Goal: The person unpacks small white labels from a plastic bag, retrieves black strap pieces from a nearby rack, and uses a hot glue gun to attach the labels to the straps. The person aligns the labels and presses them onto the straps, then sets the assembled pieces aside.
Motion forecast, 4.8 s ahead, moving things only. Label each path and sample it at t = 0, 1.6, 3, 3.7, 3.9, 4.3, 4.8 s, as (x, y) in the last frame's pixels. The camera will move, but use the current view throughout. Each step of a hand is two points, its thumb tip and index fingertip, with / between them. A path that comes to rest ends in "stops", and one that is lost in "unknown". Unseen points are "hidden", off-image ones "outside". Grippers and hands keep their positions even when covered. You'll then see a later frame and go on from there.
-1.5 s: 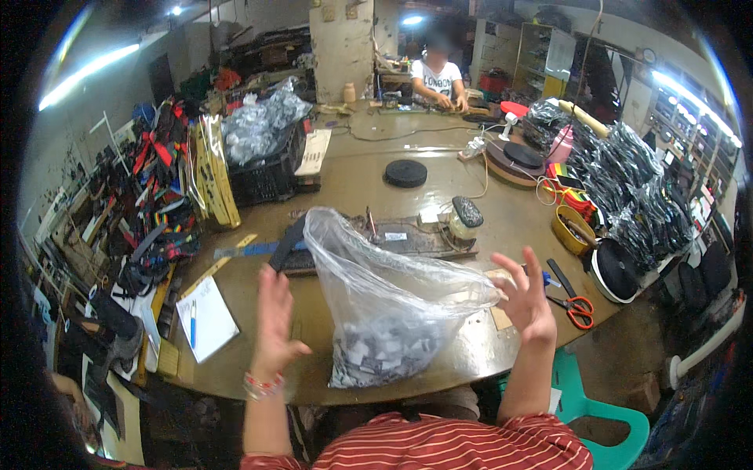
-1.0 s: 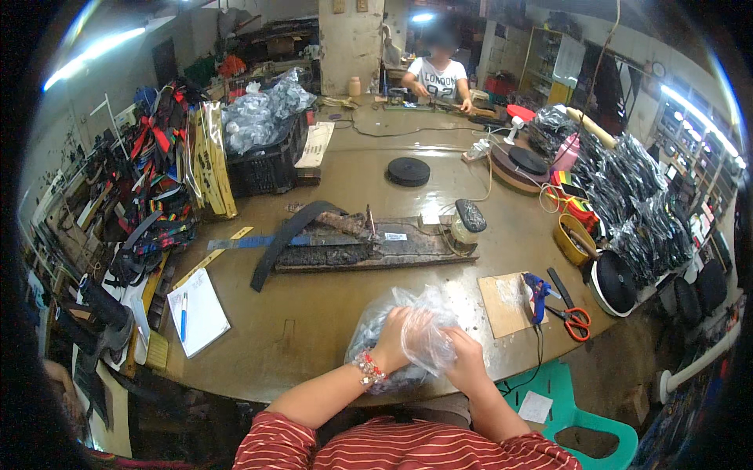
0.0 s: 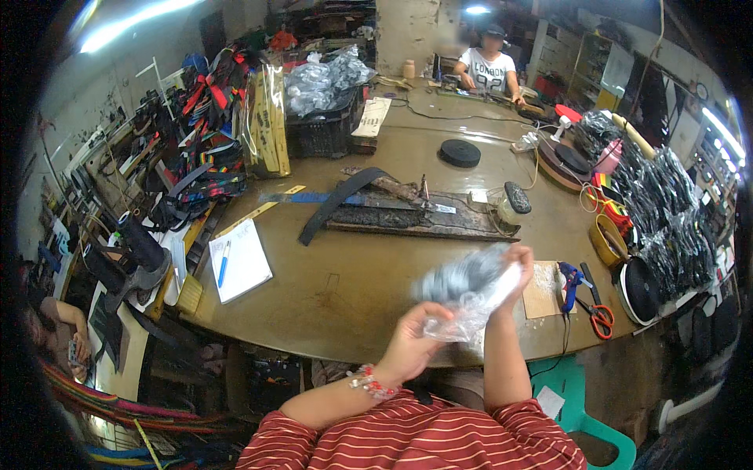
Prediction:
clear plastic bag of labels: (468, 288) (441, 322) (445, 319) (347, 60) (329, 71) hidden hidden
left hand: (449, 333)/(449, 311) (393, 316)/(385, 312) (414, 328)/(414, 309) (361, 64)/(347, 48) (516, 147)/(535, 164) (707, 353)/(651, 434) (499, 385)/(596, 390)
right hand: (511, 249)/(502, 252) (479, 313)/(494, 274) (456, 350)/(471, 296) (488, 315)/(491, 303) (488, 316)/(487, 304) (491, 313)/(488, 304) (477, 323)/(479, 314)

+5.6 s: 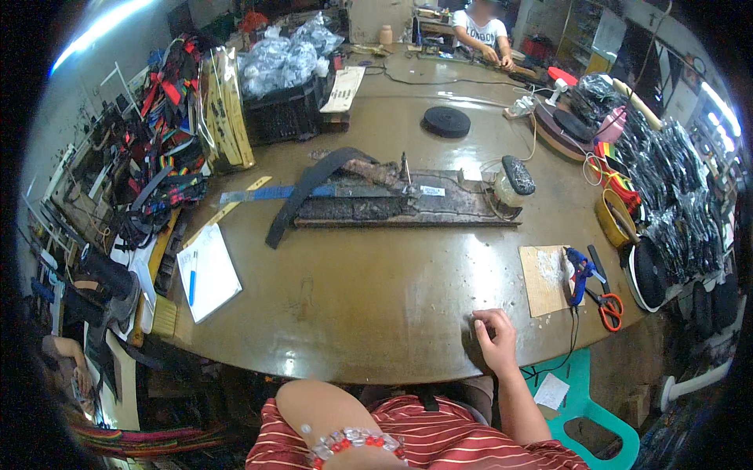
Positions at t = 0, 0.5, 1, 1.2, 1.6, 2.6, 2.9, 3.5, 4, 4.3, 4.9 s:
left hand: outside/(566, 412) outside outside unknown

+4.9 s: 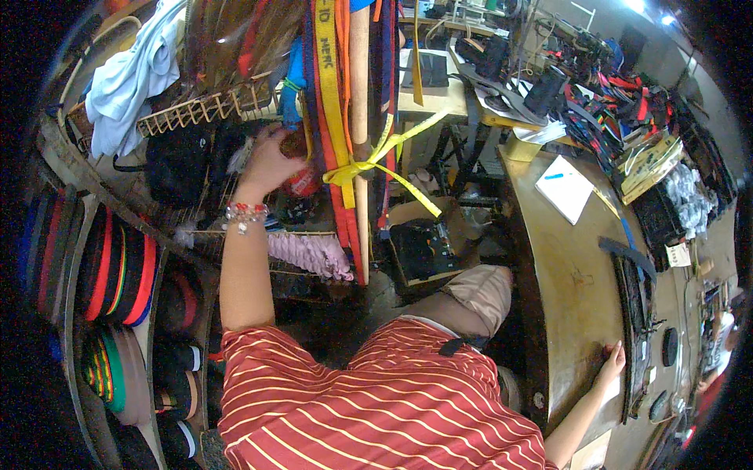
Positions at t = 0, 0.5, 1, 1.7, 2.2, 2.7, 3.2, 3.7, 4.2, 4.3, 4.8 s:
red round container: (299, 168) (257, 139) (277, 140) stops
left hand: (306, 161)/(290, 133) (248, 116)/(247, 122) (276, 157)/(269, 144) (294, 187)/(294, 185) (303, 205)/(303, 198) (306, 196)/(304, 190) (312, 198)/(312, 194) (322, 193)/(319, 188) (317, 201)/(316, 193) (309, 196)/(308, 187) (266, 170)/(268, 165)

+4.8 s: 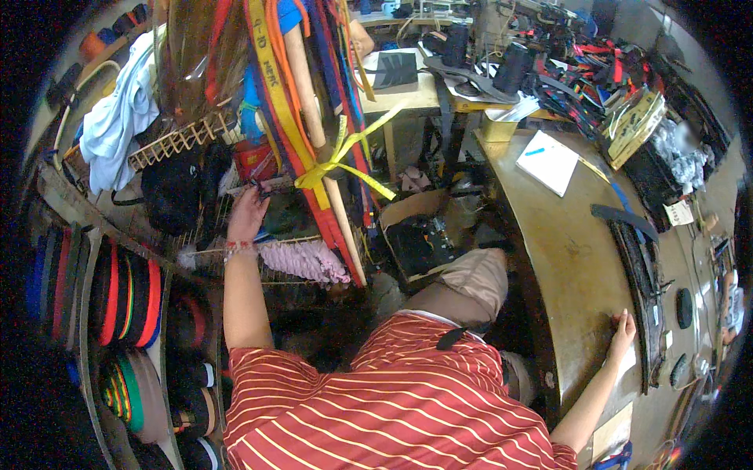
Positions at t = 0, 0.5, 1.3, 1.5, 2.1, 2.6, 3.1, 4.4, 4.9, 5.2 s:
handful of small dark clips: (260, 192) (486, 272) (530, 277) (518, 281) (413, 295) (434, 282) (363, 262) (232, 151) hidden hidden
left hand: (253, 187)/(254, 182) (487, 261)/(487, 257) (501, 249)/(505, 258) (494, 259)/(492, 276) (413, 279)/(397, 284) (410, 247)/(424, 259) (348, 245)/(374, 236) (241, 146)/(220, 149) (263, 198)/(257, 195) (290, 212)/(285, 209)
right hand: (625, 311)/(616, 320) (590, 300)/(584, 294) (534, 277)/(533, 278) (522, 278)/(521, 278) (457, 261)/(407, 280) (471, 264)/(436, 264) (492, 257)/(480, 242) (494, 272)/(483, 269) (485, 273)/(474, 273) (485, 277)/(475, 277)

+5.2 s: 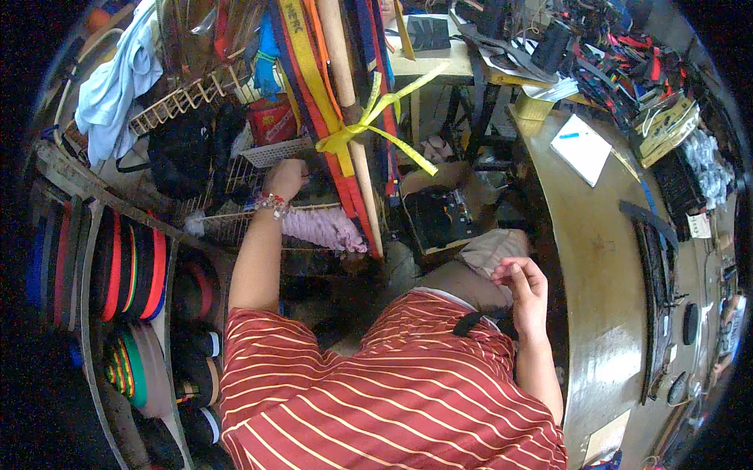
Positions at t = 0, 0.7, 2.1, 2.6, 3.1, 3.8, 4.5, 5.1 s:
black webbing strap piece: (649, 219) (649, 219) (649, 219) (649, 219) (649, 219) (660, 239) (627, 303) (606, 325)
black webbing strap piece: hidden hidden hidden hidden hidden (657, 241) (620, 308) (603, 334)
left hand: (306, 176)/(301, 172) (255, 138)/(264, 138) (332, 204)/(334, 205) (617, 279)/(618, 278) (625, 273)/(616, 292) (658, 238)/(665, 223) (629, 292)/(651, 293) (604, 343)/(616, 339)
right hand: (513, 263)/(502, 261) (514, 264)/(504, 262) (530, 270)/(518, 263) (607, 362)/(606, 354) (607, 395)/(603, 387) (663, 336)/(673, 345) (635, 365)/(659, 349) outside

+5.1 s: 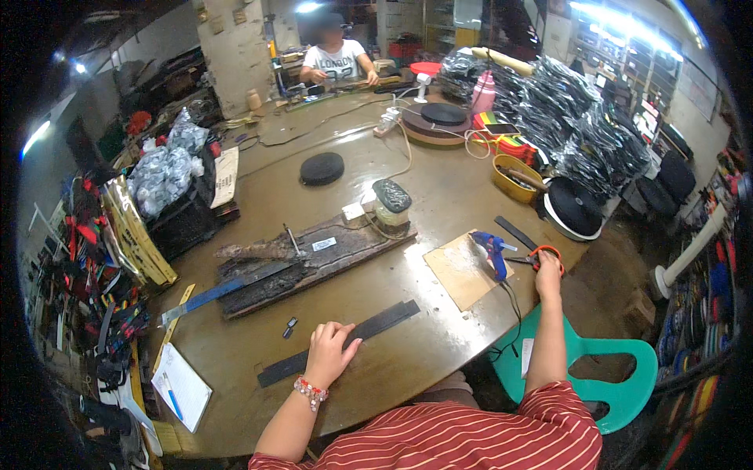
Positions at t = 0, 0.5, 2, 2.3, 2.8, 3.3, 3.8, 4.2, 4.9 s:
black webbing strap piece: (344, 341) (344, 341) (344, 341) (344, 341) (344, 341) (344, 341) (335, 346) (314, 350) (369, 371)
black webbing strap piece: (354, 336) (354, 336) (354, 336) (354, 336) (354, 336) (354, 336) (342, 344) (336, 344) (336, 344)
wooden-handled hammer: (520, 179) (520, 179) (419, 276) (413, 282) (376, 271) stops
wooden cutter board with blue ruler: (312, 261) (312, 261) (312, 261) (312, 261) (310, 260) (300, 236) stops
left hand: (358, 342)/(351, 326) (352, 341)/(351, 331) (343, 338)/(340, 329) (259, 320)/(238, 308) (242, 313)/(218, 303) (258, 302)/(251, 290) (342, 353)/(335, 333) (346, 341)/(336, 331) (403, 391)/(399, 366)
right hand: (540, 264)/(541, 251) (539, 246)/(538, 244) (448, 286)/(437, 268) (427, 247)/(429, 234) (412, 236)/(416, 222) (420, 245)/(430, 237) (403, 315)/(395, 302) (377, 332)/(376, 296) (441, 352)/(421, 326)

